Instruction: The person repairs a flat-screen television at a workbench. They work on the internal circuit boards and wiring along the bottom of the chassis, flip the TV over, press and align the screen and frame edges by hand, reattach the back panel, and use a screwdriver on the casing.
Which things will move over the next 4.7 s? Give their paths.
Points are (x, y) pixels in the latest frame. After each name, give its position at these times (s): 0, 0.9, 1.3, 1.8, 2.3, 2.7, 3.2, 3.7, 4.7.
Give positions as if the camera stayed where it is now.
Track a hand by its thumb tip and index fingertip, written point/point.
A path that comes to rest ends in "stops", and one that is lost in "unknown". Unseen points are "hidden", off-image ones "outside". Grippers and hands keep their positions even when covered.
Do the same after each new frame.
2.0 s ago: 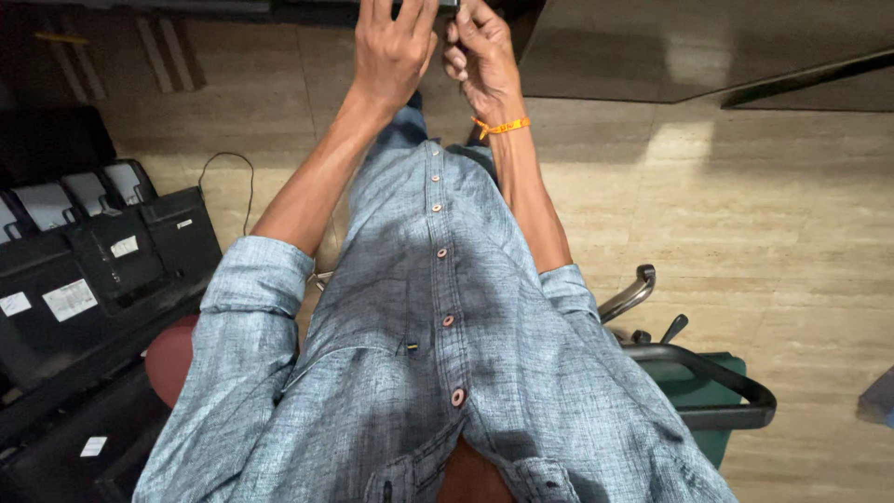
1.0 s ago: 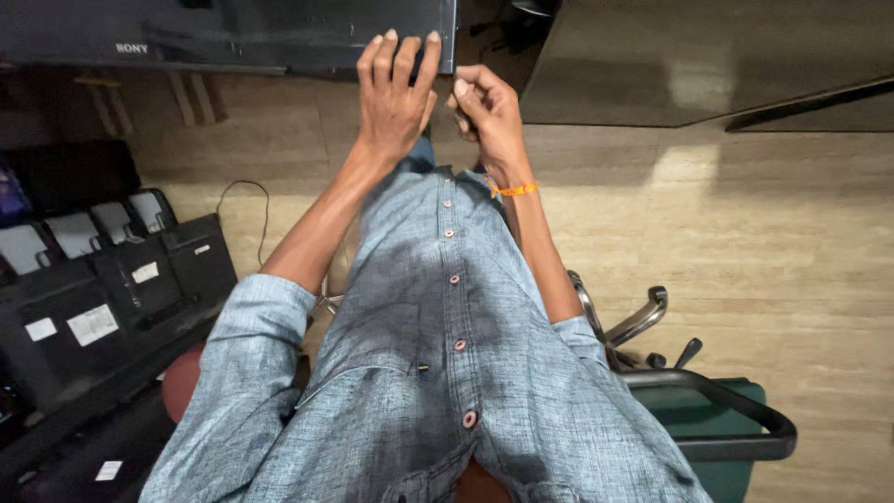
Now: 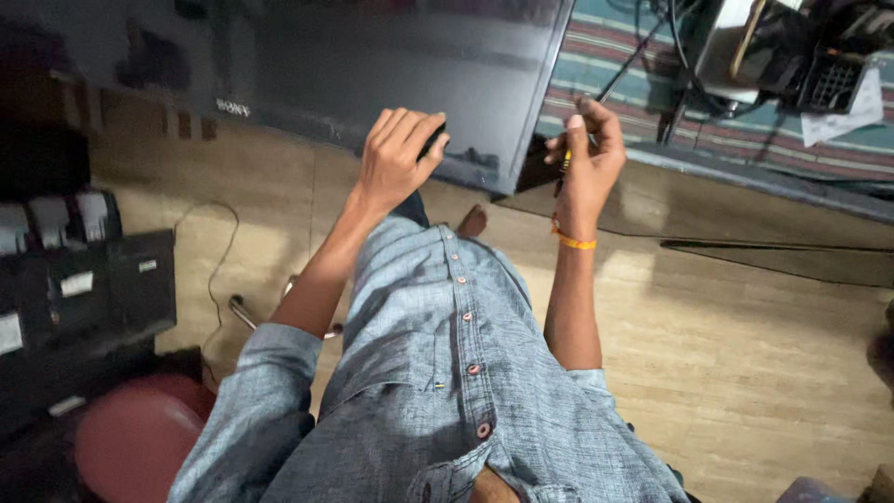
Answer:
black Sony flat-screen TV: (286, 70) outside outside outside (355, 4) (363, 1) outside outside outside
small yellow and black screwdriver: (566, 159) (590, 56) stops
left hand: (443, 137)/(438, 120) outside (534, 10)/outside (511, 30)/(553, 4) (508, 38)/(557, 6) (514, 44)/(557, 8) (527, 38)/(549, 7) (533, 38)/outside (545, 39)/(559, 11)
right hand: (575, 118)/(580, 104) outside (529, 28)/(555, 28) (521, 38)/(553, 47) (515, 47)/(543, 53) (517, 40)/(544, 41) (542, 38)/(561, 30) (543, 39)/(560, 35) (540, 68)/(549, 76)

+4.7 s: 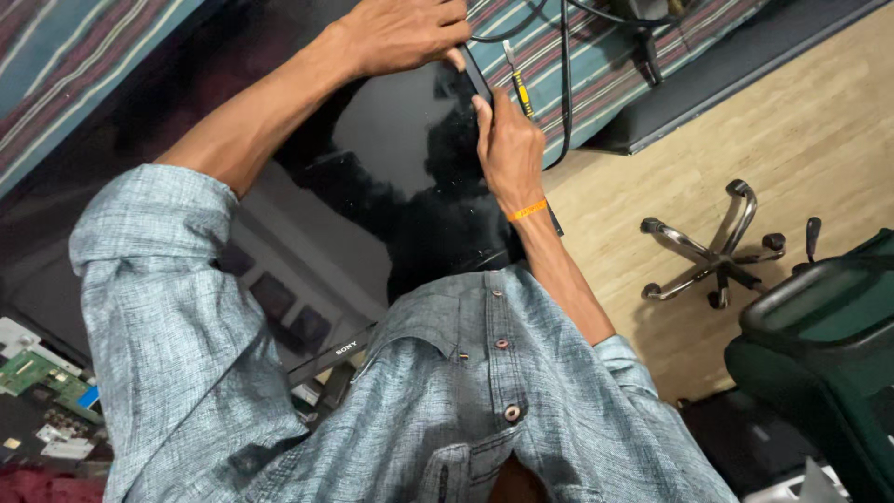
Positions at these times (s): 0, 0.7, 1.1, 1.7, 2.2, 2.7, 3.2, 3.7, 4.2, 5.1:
black Sony flat-screen TV: (293, 189) (268, 172) (276, 171) (308, 156) (321, 154) (314, 157) (319, 154) (325, 151) (325, 161) (334, 164)
small yellow and black screwdriver: (520, 88) (520, 88) (516, 77) (509, 98) (498, 98) (478, 100) (498, 118) (529, 162) (529, 168) (550, 205)
left hand: (461, 69)/(450, 36) (462, 76)/(465, 46) (460, 89)/(471, 48) (441, 116)/(449, 78) (434, 121)/(437, 86) (428, 108)/(439, 81) (430, 113)/(437, 79) (442, 114)/(447, 76) (477, 174)/(488, 142) (504, 220)/(509, 195)
right hand: (480, 101)/(491, 94) (476, 95)/(488, 77) (505, 87)/(527, 76) (479, 95)/(473, 89) (465, 110)/(463, 100) (462, 110)/(458, 113) (472, 127)/(469, 121) (503, 169)/(495, 160) (502, 172)/(497, 159) (520, 211)/(515, 202)

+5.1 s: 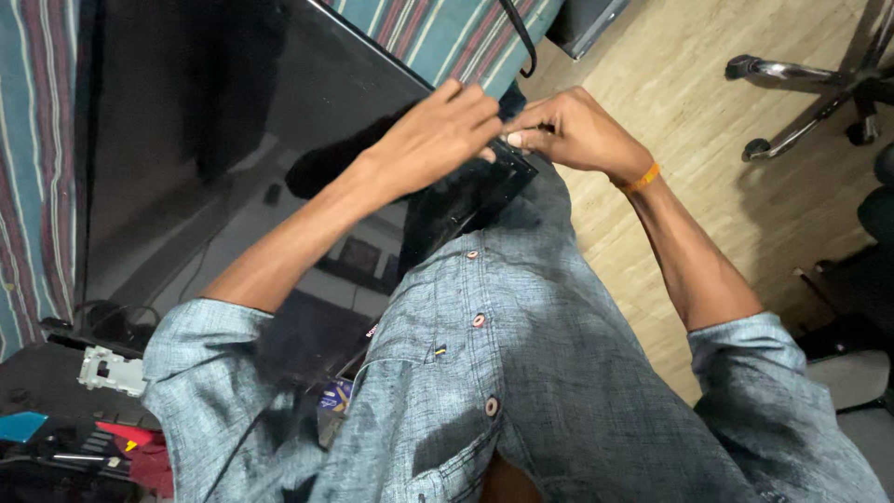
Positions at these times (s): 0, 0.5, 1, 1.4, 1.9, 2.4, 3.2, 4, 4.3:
black Sony flat-screen TV: (272, 175) (274, 183) (279, 182) (279, 177) (261, 197) (251, 217) (252, 203) (233, 212) (237, 207)
small yellow and black screwdriver: (539, 129) (525, 129) (536, 145) (538, 150) (541, 156) (555, 127) outside outside outside
left hand: (490, 164)/(486, 132) (482, 155)/(478, 125) (478, 154)/(483, 119) (482, 157)/(483, 122) (489, 149)/(488, 115) (467, 87)/(446, 31) (442, 50)/outside (442, 63)/(404, 16) (447, 66)/(413, 20)
right hand: (512, 143)/(505, 132) (501, 138)/(494, 131) (523, 156)/(511, 145) (516, 155)/(511, 144) (508, 167)/(523, 149) (531, 129)/(549, 118) outside outside outside

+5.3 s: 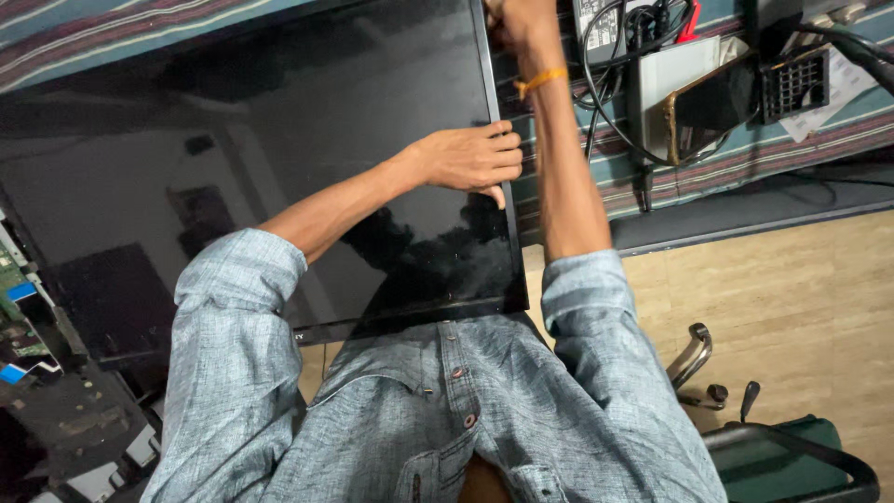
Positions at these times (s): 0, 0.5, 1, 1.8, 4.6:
black Sony flat-screen TV: (265, 175) (261, 179) (263, 185) (262, 175) (253, 195)

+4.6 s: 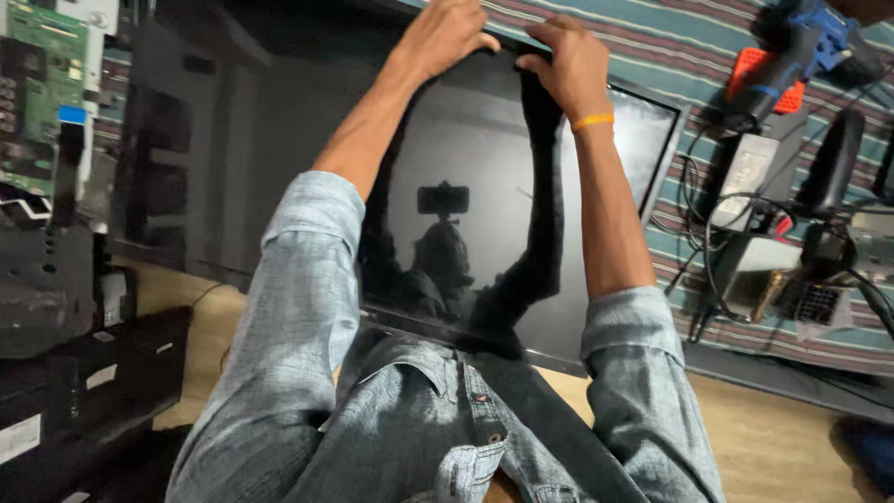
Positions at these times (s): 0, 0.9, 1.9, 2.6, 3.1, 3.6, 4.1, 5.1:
black Sony flat-screen TV: (391, 175) (398, 175) (392, 170) (397, 173) (398, 170) (397, 175) (397, 170) (378, 162)
right hand: (513, 58)/(528, 26) (465, 38)/(472, 24) (430, 30)/(439, 32) (453, 50)/(456, 36) (446, 44)/(455, 32) (384, 27)/(390, 13) (378, 27)/(384, 8) (371, 9)/outside

